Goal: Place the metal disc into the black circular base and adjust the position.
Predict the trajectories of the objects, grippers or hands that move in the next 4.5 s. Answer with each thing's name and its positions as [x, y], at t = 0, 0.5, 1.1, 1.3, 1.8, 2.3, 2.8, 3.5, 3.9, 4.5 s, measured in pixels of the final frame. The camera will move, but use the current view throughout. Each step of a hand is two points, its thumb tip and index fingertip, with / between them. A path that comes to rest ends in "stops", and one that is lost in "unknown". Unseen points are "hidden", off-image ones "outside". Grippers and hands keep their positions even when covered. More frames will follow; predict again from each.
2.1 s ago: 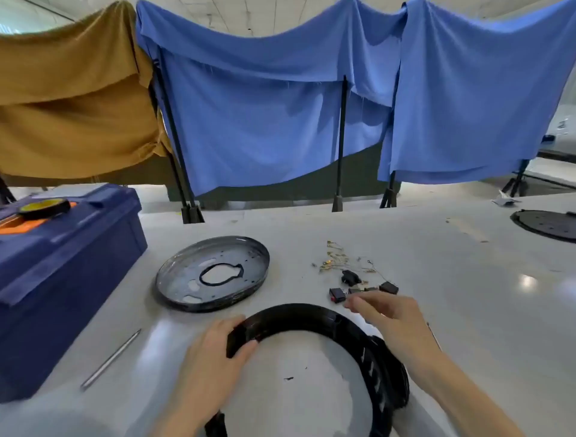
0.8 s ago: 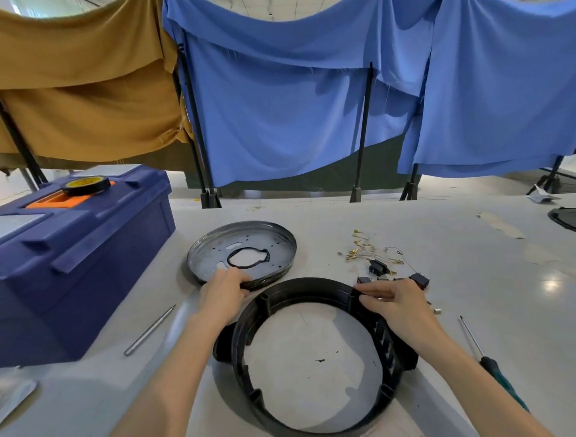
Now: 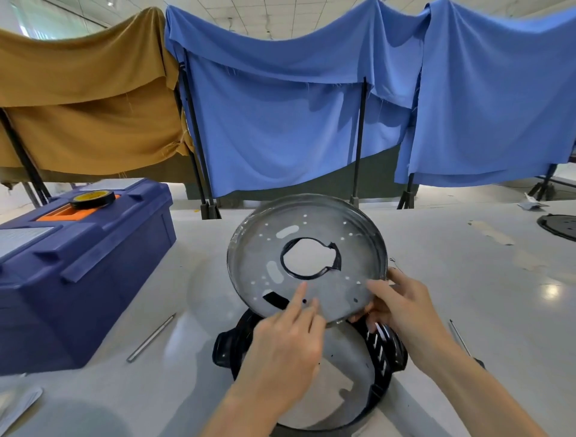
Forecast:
perforated metal disc: [307, 259] [307, 293] [312, 330] [312, 341] [311, 346] [316, 349] [307, 345] [295, 334] [295, 332] [296, 329]
left hand: [293, 332]/[310, 331] [341, 398]/[354, 349] outside/[362, 411] outside/[370, 403] outside/[376, 411] [379, 418]/[374, 398] [369, 405]/[363, 394] [357, 376]/[349, 375] [360, 349]/[367, 346] [344, 357]/[357, 336]
right hand: [363, 281]/[357, 279] [380, 305]/[369, 311] [402, 342]/[380, 310] [405, 347]/[382, 339] [400, 368]/[387, 361] [402, 365]/[391, 334] [393, 349]/[387, 363] [395, 301]/[378, 313] [399, 308]/[396, 304] [401, 309]/[396, 304]

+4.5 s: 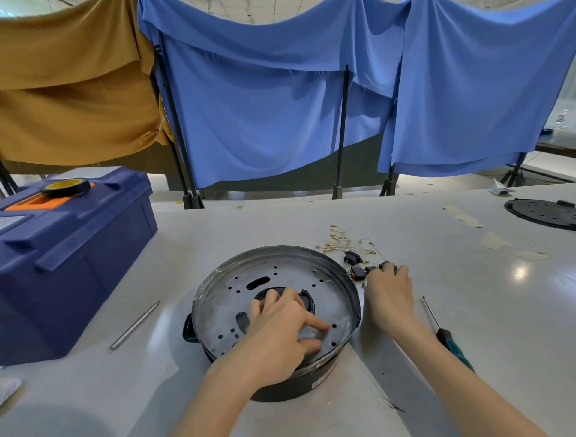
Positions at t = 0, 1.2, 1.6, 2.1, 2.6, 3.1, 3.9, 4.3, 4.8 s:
perforated metal disc: [277, 308] [276, 310] [276, 308] [275, 309] [276, 308] [276, 307] [274, 298] [263, 289] [263, 289]
left hand: [324, 333]/[336, 313] [327, 325]/[333, 332] [331, 320]/[337, 323] [323, 329]/[339, 323] [341, 368]/[344, 338] [337, 361]/[338, 345] [331, 339]/[340, 337] [325, 313]/[329, 326] [325, 309]/[336, 308]
right hand: [378, 288]/[374, 284] [354, 296]/[323, 283] [353, 296]/[323, 284] [351, 295]/[322, 283] [352, 294]/[323, 284] [351, 297]/[325, 266] [345, 272]/[333, 250] [370, 277]/[358, 273] [316, 314]/[322, 326]

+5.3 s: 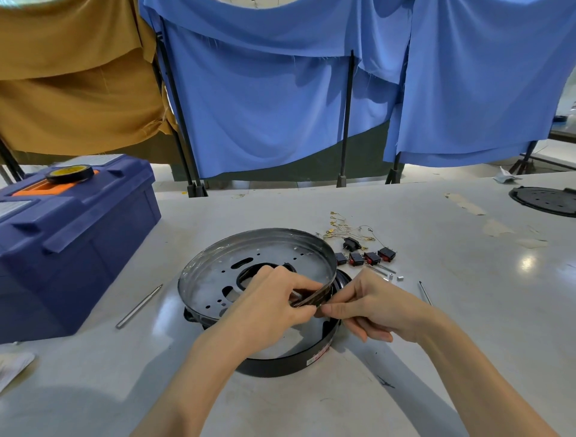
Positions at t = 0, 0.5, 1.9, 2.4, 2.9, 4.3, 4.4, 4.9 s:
perforated metal disc: [257, 277] [262, 279] [269, 288] [269, 289] [271, 294] [268, 294] [267, 295] [270, 283]
black circular base: [271, 315] [271, 315] [271, 315] [271, 315] [271, 315] [269, 313] [269, 314] [275, 302]
left hand: [315, 303]/[332, 288] [317, 309]/[338, 296] [327, 315]/[343, 310] [319, 317]/[330, 310] [329, 320]/[339, 305] [342, 366]/[336, 317] [337, 402]/[331, 351] [342, 349]/[345, 303]
right hand: [323, 310]/[321, 325] [325, 316]/[328, 323] [335, 322]/[331, 322] [351, 263]/[349, 272] [350, 256]/[340, 277] [332, 271]/[336, 299] [331, 272]/[336, 298] [335, 263]/[330, 283]

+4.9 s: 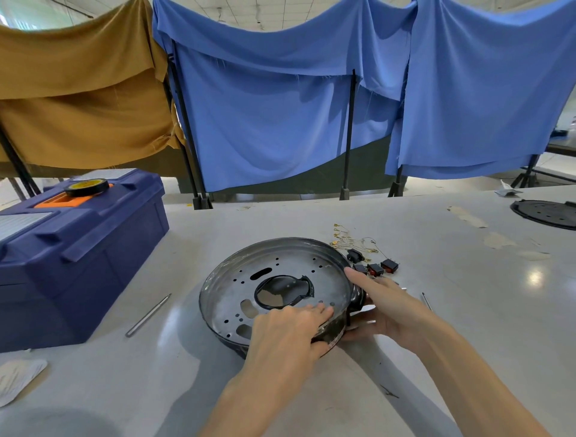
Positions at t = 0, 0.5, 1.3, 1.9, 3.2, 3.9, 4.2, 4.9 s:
perforated metal disc: [276, 292] [276, 287] [271, 252] [257, 243] [249, 260] [250, 258] [243, 256] [261, 250]
black circular base: [281, 310] [285, 305] [287, 281] [275, 257] [277, 268] [278, 266] [275, 261] [289, 261]
left hand: [346, 357]/[349, 312] [333, 326]/[335, 285] [319, 295]/[312, 273] [303, 249]/[298, 226] [276, 195]/[292, 218] [294, 205]/[294, 217] [288, 199]/[288, 214] [311, 196]/[305, 204]
right hand: [338, 273]/[334, 293] [336, 267]/[338, 284] [348, 252]/[339, 265] [338, 243]/[332, 218] [303, 234]/[306, 202] [299, 236]/[307, 202] [300, 223]/[305, 191] [322, 223]/[319, 207]

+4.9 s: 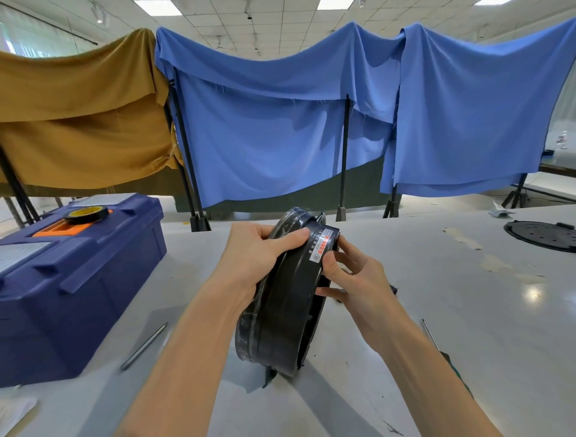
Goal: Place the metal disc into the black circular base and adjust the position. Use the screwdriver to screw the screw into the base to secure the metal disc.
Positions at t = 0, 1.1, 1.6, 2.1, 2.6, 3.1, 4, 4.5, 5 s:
green-handled screwdriver: hidden hidden [449, 366] [449, 366] [442, 347] [397, 288] [363, 274] [355, 284] [355, 296]
small silver nut: hidden hidden [382, 322] [382, 322] [373, 298] [362, 267] hidden hidden hidden
right hand: [322, 256]/[318, 239] [345, 255]/[341, 245] [420, 342]/[446, 329] [399, 309]/[400, 310] [387, 314]/[382, 314] [364, 261]/[362, 261] [339, 244]/[339, 245] [335, 247]/[334, 247] [337, 244]/[334, 252]

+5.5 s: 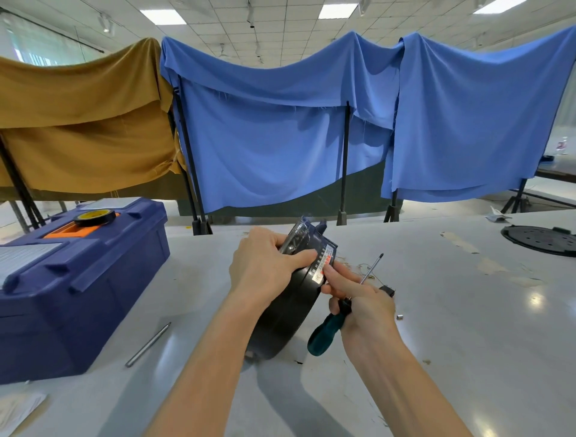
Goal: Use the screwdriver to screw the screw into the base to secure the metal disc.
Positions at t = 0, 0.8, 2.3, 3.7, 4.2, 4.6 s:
perforated metal disc: [275, 275] [274, 305] [276, 312] stops
black circular base: [292, 296] [275, 328] [277, 333] stops
green-handled screwdriver: [342, 308] [357, 381] [381, 320] [367, 257] [352, 283] [342, 283]
left hand: [318, 246]/[308, 254] [336, 327]/[328, 301] [337, 341]/[321, 305] [325, 343]/[334, 325] [330, 335]/[329, 332] [328, 337]/[330, 331]
right hand: [318, 273]/[322, 270] [336, 337]/[350, 341] [369, 294]/[348, 286] [365, 249]/[362, 249] [346, 274]/[351, 262] [331, 279]/[339, 266]

